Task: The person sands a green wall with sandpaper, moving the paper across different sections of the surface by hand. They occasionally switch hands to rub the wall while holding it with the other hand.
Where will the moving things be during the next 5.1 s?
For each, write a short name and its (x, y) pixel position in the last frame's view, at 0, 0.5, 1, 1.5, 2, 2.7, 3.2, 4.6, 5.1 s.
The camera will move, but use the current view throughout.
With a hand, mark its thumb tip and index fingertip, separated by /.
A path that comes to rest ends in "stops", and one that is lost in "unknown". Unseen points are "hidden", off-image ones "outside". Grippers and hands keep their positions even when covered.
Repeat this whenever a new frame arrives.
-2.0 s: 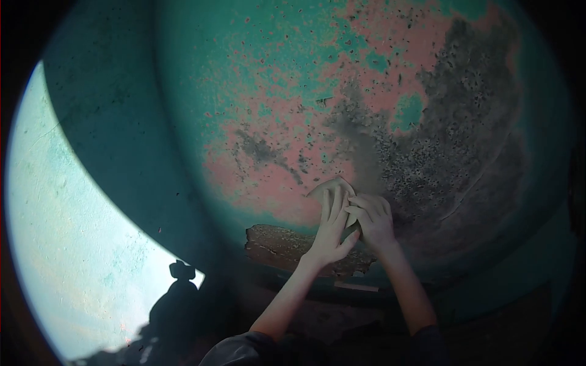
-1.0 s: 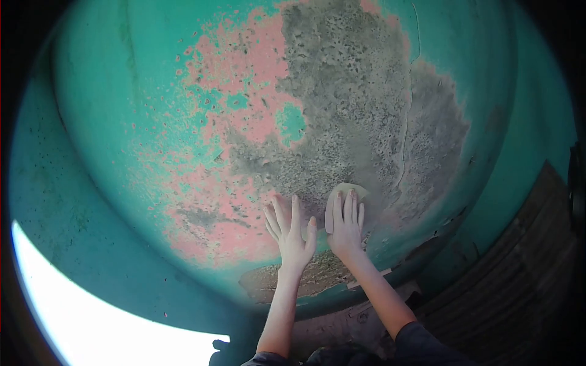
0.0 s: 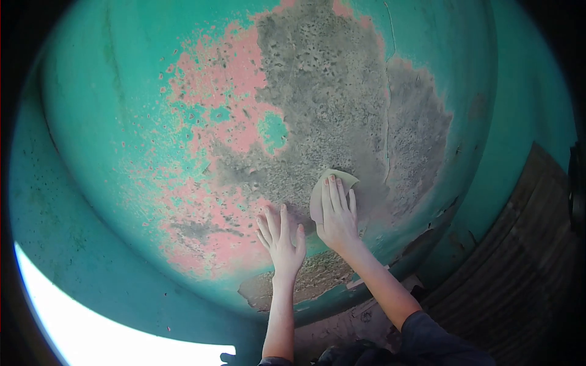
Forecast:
sheet of sandpaper: (331, 192) (329, 178) (326, 197) (329, 149) (330, 85) (283, 71) (273, 49) (277, 178) (257, 188)
left hand: (302, 228)/(284, 207) (300, 228)/(280, 207) (298, 219)/(278, 197) (300, 153)/(282, 131) (297, 152)/(283, 134) (289, 169)/(261, 142) (289, 177)/(264, 149) (283, 235)/(265, 216) (256, 238)/(236, 220)
right hand: (322, 216)/(328, 182) (317, 205)/(326, 167) (319, 220)/(322, 184) unknown

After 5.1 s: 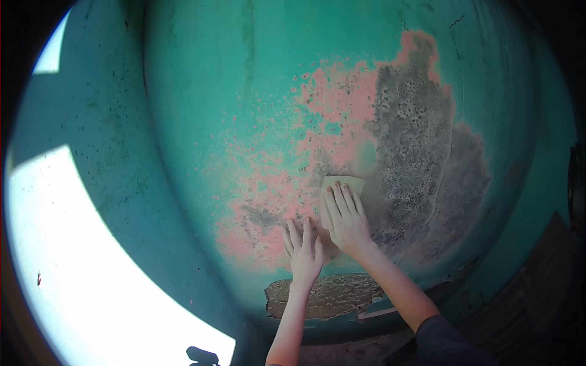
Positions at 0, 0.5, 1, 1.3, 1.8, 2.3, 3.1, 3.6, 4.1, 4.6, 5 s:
sheet of sandpaper: (341, 197) (338, 194) (349, 224) (366, 245) (406, 225) (407, 235) (384, 257) (385, 260) (418, 249) (431, 251) (437, 250)
left hand: (319, 240)/(307, 220) (317, 241)/(305, 221) (319, 247)/(305, 227) (335, 256)/(321, 236) (371, 248)/(362, 227) (384, 246)/(374, 225) (365, 248)/(353, 225) (364, 253)/(342, 227) (363, 252)/(345, 227) (408, 252)/(404, 227) (421, 249)/(419, 224)
right hand: (331, 215)/(330, 188) (325, 214)/(328, 184) (341, 241)/(342, 216) (353, 261)/(359, 239) (386, 238)/(400, 218) (390, 250)/(403, 228) (365, 262)/(382, 250) (371, 260)/(385, 253) (404, 249)/(414, 243) (424, 250)/(432, 245) (430, 250)/(437, 244)

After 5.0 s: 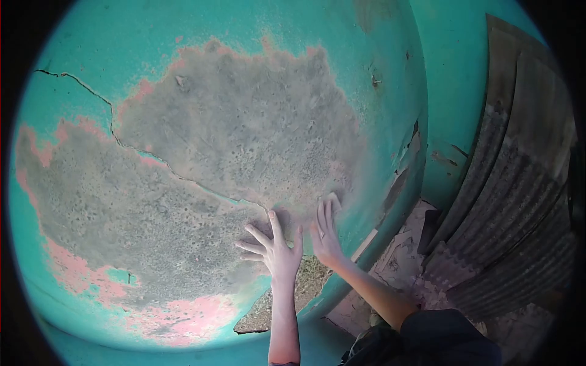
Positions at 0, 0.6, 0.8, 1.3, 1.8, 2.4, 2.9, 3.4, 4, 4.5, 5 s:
sheet of sandpaper: (329, 208) (341, 176) (338, 195) (335, 177) (301, 238) (323, 230) (319, 240) (340, 212) (344, 214) (364, 166) (371, 144)
right hand: (316, 221)/(324, 199) (324, 199)/(333, 175) (322, 215)/(327, 191) (320, 197)/(327, 172) (291, 257)/(295, 233) (310, 238)/(322, 220) (307, 250)/(317, 232) (326, 220)/(334, 202) (335, 220)/(343, 204) (347, 182)/(354, 163) (358, 157)/(365, 139)

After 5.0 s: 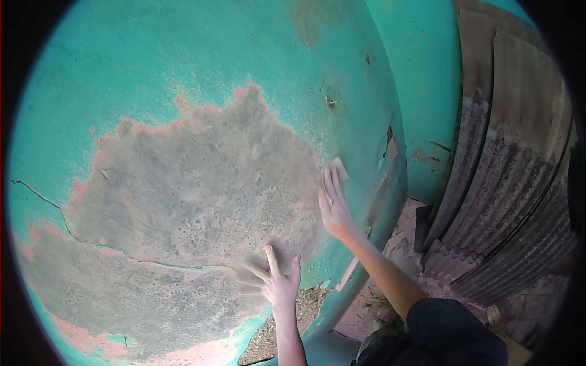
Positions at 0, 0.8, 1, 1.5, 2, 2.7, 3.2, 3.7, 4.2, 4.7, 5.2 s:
sheet of sandpaper: (335, 175) (312, 211) (303, 188) (236, 252) (217, 322) (180, 356) (212, 347) (201, 353) (205, 355) (210, 356) (215, 357)
right hand: (322, 193)/(328, 170) (302, 226)/(307, 199) (284, 208)/(291, 177) (232, 281)/(220, 254) (229, 332)/(202, 324) (206, 360)/(190, 359) (182, 331)/(166, 333) (185, 332)/(169, 335) (189, 332)/(174, 336) stops

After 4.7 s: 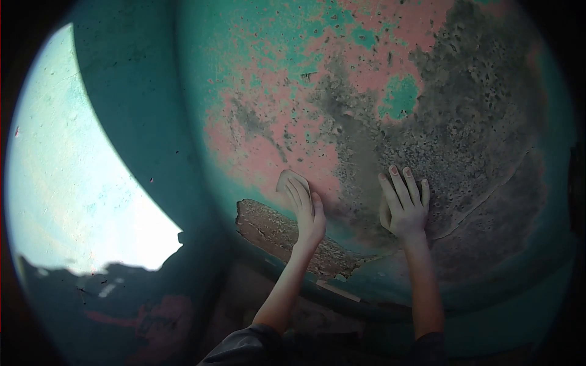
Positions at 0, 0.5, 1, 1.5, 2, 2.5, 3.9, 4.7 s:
sheet of sandpaper: (305, 192) (297, 195) (319, 226) (326, 227) (291, 203) (328, 224) (324, 222) (321, 222)
right hand: (387, 197)/(382, 176) (387, 195)/(381, 177) (386, 196)/(381, 178) (396, 203)/(390, 185) (406, 208)/(403, 190) stops

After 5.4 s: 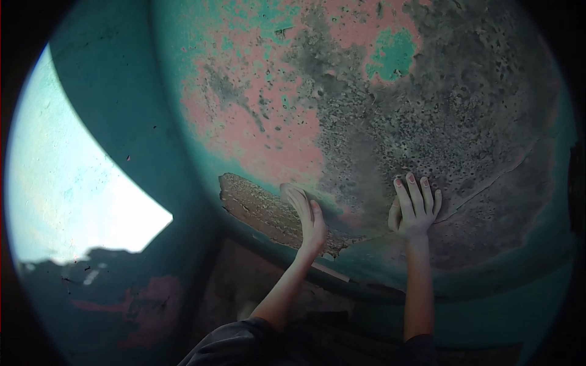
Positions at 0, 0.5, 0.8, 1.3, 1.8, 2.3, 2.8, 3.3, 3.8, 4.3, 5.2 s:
sheet of sandpaper: (293, 196) (321, 208) (289, 191) (314, 198) (294, 191) (235, 152) (209, 121) (249, 152) (272, 159) (258, 157) (217, 147)
left hand: (319, 203)/(297, 190) (346, 218)/(321, 202) (318, 197)/(295, 186) (338, 207)/(314, 190) (317, 199)/(296, 179) (254, 157)/(239, 140) (228, 128)/(216, 116) (275, 165)/(260, 140) (289, 172)/(274, 147) (284, 168)/(262, 149) (239, 140)/(222, 140)
right hand: (401, 198)/(398, 181) (402, 200)/(399, 182) (403, 200)/(399, 183) (407, 202)/(403, 185) (403, 200)/(403, 182) (328, 160)/(320, 133) (324, 156)/(317, 132) (321, 165)/(317, 139) (355, 178)/(358, 155) (352, 176)/(352, 151) (346, 167)/(344, 144)

